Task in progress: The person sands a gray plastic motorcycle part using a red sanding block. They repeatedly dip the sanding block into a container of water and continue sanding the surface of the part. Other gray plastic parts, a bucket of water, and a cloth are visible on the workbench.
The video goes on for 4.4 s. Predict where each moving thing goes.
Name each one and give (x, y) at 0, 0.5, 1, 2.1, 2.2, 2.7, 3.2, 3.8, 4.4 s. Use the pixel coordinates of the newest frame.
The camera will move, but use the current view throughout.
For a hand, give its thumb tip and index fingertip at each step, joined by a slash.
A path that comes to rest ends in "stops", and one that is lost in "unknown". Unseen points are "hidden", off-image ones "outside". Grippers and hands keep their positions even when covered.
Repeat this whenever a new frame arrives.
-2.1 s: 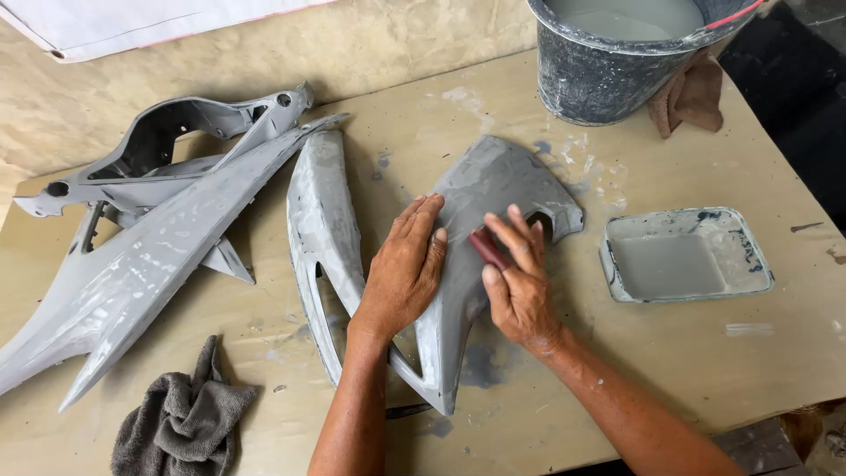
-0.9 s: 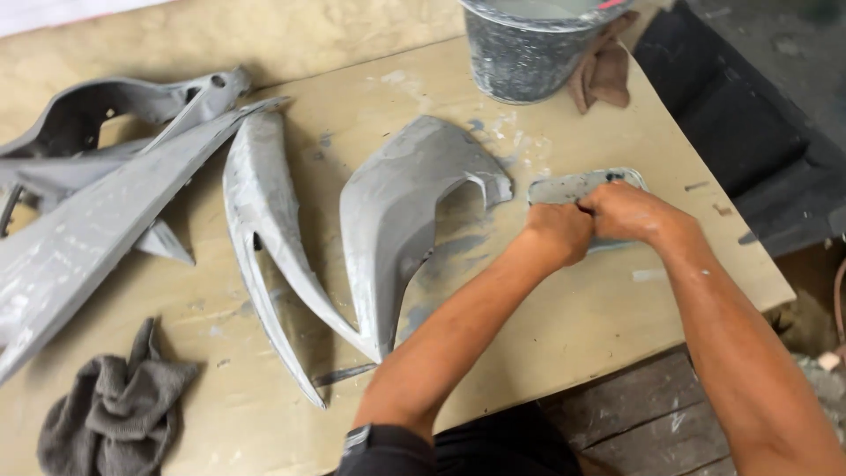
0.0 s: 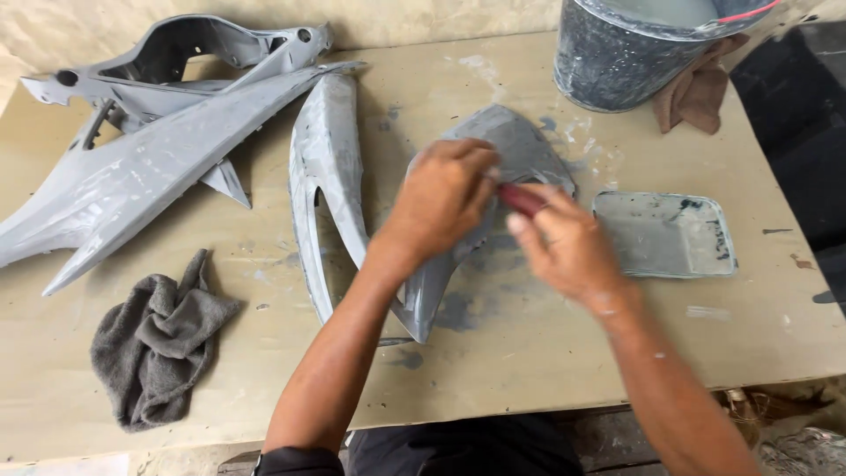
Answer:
red sanding block: (521, 198) (451, 279) (449, 287) (455, 264) (473, 232) (487, 208) (489, 195) (466, 209) (465, 198)
left hand: (488, 178)/(496, 167) (435, 174)/(446, 157) (440, 178)/(441, 155) (439, 172)/(445, 154) (439, 172)/(446, 155) (442, 173)/(447, 154) (433, 171)/(435, 142) (416, 150)/(424, 143) (408, 141)/(423, 147)
right hand: (516, 220)/(512, 212) (449, 297)/(427, 261) (450, 298)/(425, 280) (453, 275)/(435, 245) (471, 242)/(459, 210) (483, 222)/(478, 186) (484, 210)/(478, 177) (463, 216)/(450, 200) (464, 206)/(451, 194)

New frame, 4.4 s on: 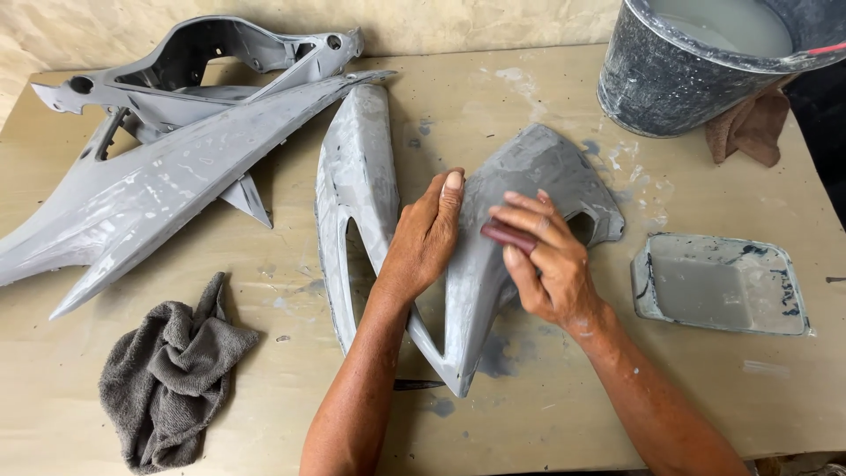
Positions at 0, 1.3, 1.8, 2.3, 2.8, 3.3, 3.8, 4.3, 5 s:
red sanding block: (508, 235) (485, 254) (476, 246) (476, 220) (502, 179) (514, 215) (539, 213) (557, 206) (577, 208)
left hand: (451, 177)/(462, 176) (435, 178)/(461, 181) (428, 173)/(459, 175) (423, 171)/(455, 170) (449, 180)/(464, 180) (486, 218)/(487, 186) (528, 253)/(515, 203) (520, 238)/(532, 212) (523, 238)/(515, 200)
right hand: (506, 245)/(491, 229) (488, 265)/(469, 257) (481, 256)/(467, 256) (483, 227)/(468, 228) (510, 185)/(498, 193) (520, 222)/(498, 209) (541, 224)/(522, 209) (558, 218)/(545, 204) (577, 217)/(564, 205)

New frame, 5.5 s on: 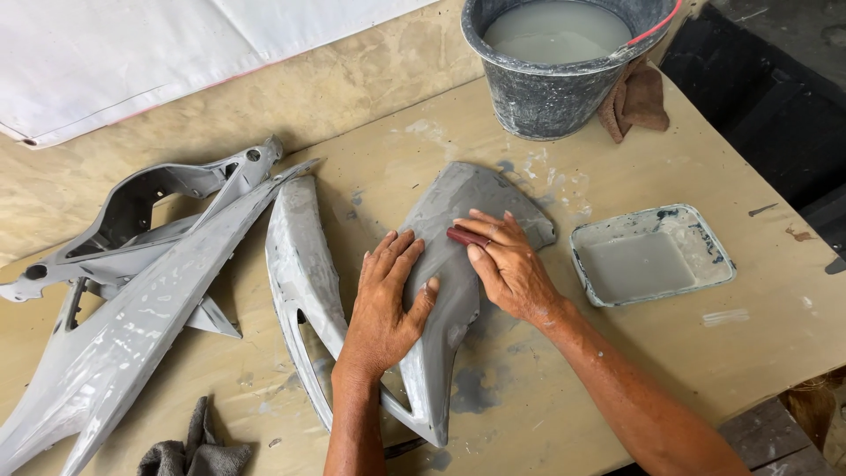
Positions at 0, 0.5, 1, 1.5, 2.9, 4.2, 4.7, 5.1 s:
red sanding block: (468, 238) (453, 244) (448, 235) (438, 232) (415, 255) (429, 243) (455, 222) (462, 230)
left hand: (437, 280)/(425, 245) (438, 282)/(412, 237) (436, 282)/(397, 235) (436, 282)/(392, 231) (434, 286)/(382, 228) (434, 283)/(378, 228) (434, 282)/(385, 227) (437, 281)/(410, 238)
right hand: (471, 248)/(453, 238) (460, 248)/(443, 247) (455, 240)/(440, 238) (449, 236)/(438, 241) (424, 258)/(422, 270) (440, 249)/(421, 250) (460, 234)/(446, 223) (466, 238)/(452, 230)

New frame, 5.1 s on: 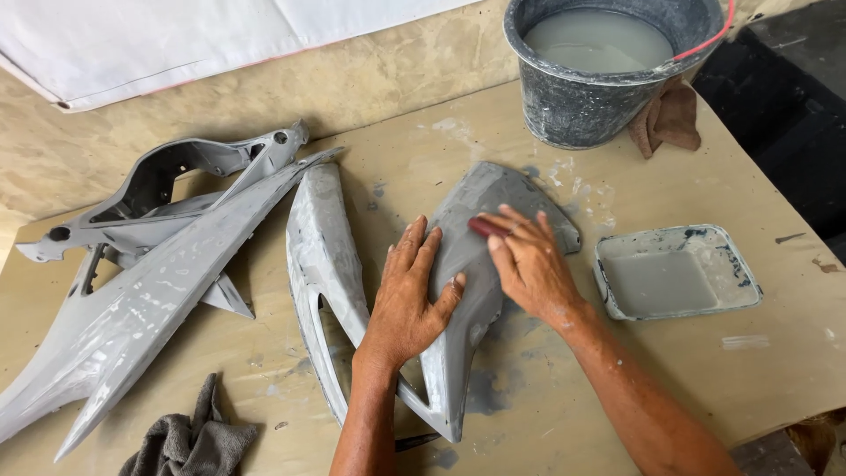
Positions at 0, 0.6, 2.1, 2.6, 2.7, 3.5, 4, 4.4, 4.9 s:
red sanding block: (489, 229) (509, 226) (505, 258) (500, 264) (510, 256) (507, 254) (520, 242) (503, 242) (513, 233)
left hand: (463, 277)/(438, 232) (452, 271)/(461, 243) stops
right hand: (493, 237)/(478, 228) (509, 239)/(499, 224) (503, 274)/(495, 246) (502, 280)/(489, 253) (508, 272)/(501, 241) (507, 270)/(498, 242) (517, 257)/(512, 231) (503, 256)/(492, 238) (508, 243)/(500, 233)

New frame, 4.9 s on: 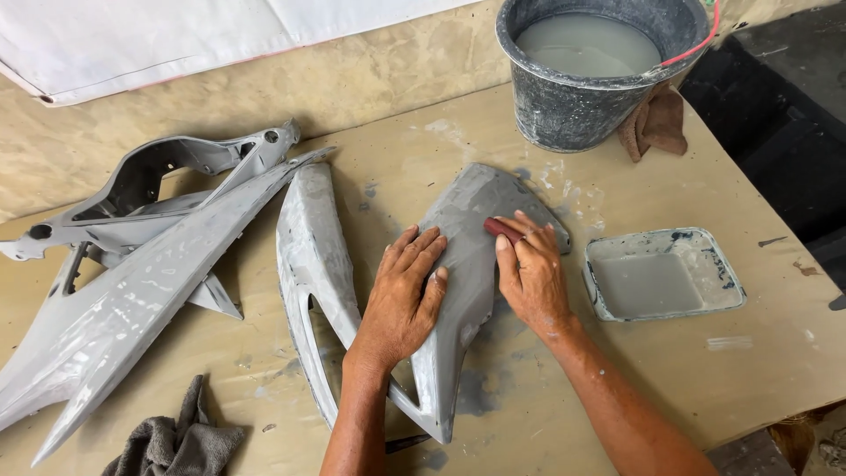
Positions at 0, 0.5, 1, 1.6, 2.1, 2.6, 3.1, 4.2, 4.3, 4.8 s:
red sanding block: (504, 230) (492, 231) (463, 261) (450, 269) (433, 316) (431, 372) (444, 410) (445, 380) (450, 406) (464, 393)
left hand: (444, 269)/(448, 240) (441, 266)/(445, 235) (420, 255)/(430, 225) (389, 250)/(420, 218) (384, 250)/(419, 225) (376, 248)/(412, 227) (377, 251)/(411, 226) (388, 246)/(420, 226) stops
right hand: (499, 240)/(491, 230) (491, 241)/(480, 230) (462, 273)/(446, 259) (452, 281)/(436, 267) (436, 334)/(421, 316) (436, 386)/(418, 369) (451, 423)/(430, 409) (448, 390)/(425, 372) (454, 423)/(430, 405) (468, 402)/(440, 394)

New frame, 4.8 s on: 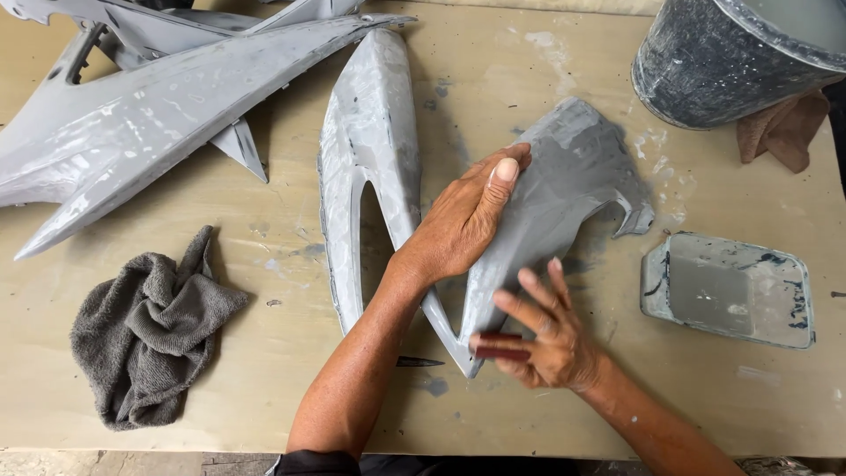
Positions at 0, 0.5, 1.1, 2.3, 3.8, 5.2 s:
red sanding block: (500, 348) (518, 306) (516, 315) (554, 253) (583, 228) (533, 273)
left hand: (503, 166)/(532, 161) (508, 168)/(532, 160) (505, 167)/(527, 156) (517, 169)/(531, 156) (518, 166)/(537, 154) (525, 166)/(541, 153)
right hand: (503, 357)/(473, 340) (509, 314)/(489, 289) (511, 327)/(487, 307) (547, 277)/(539, 223) (577, 246)/(575, 204) (528, 286)/(513, 250)

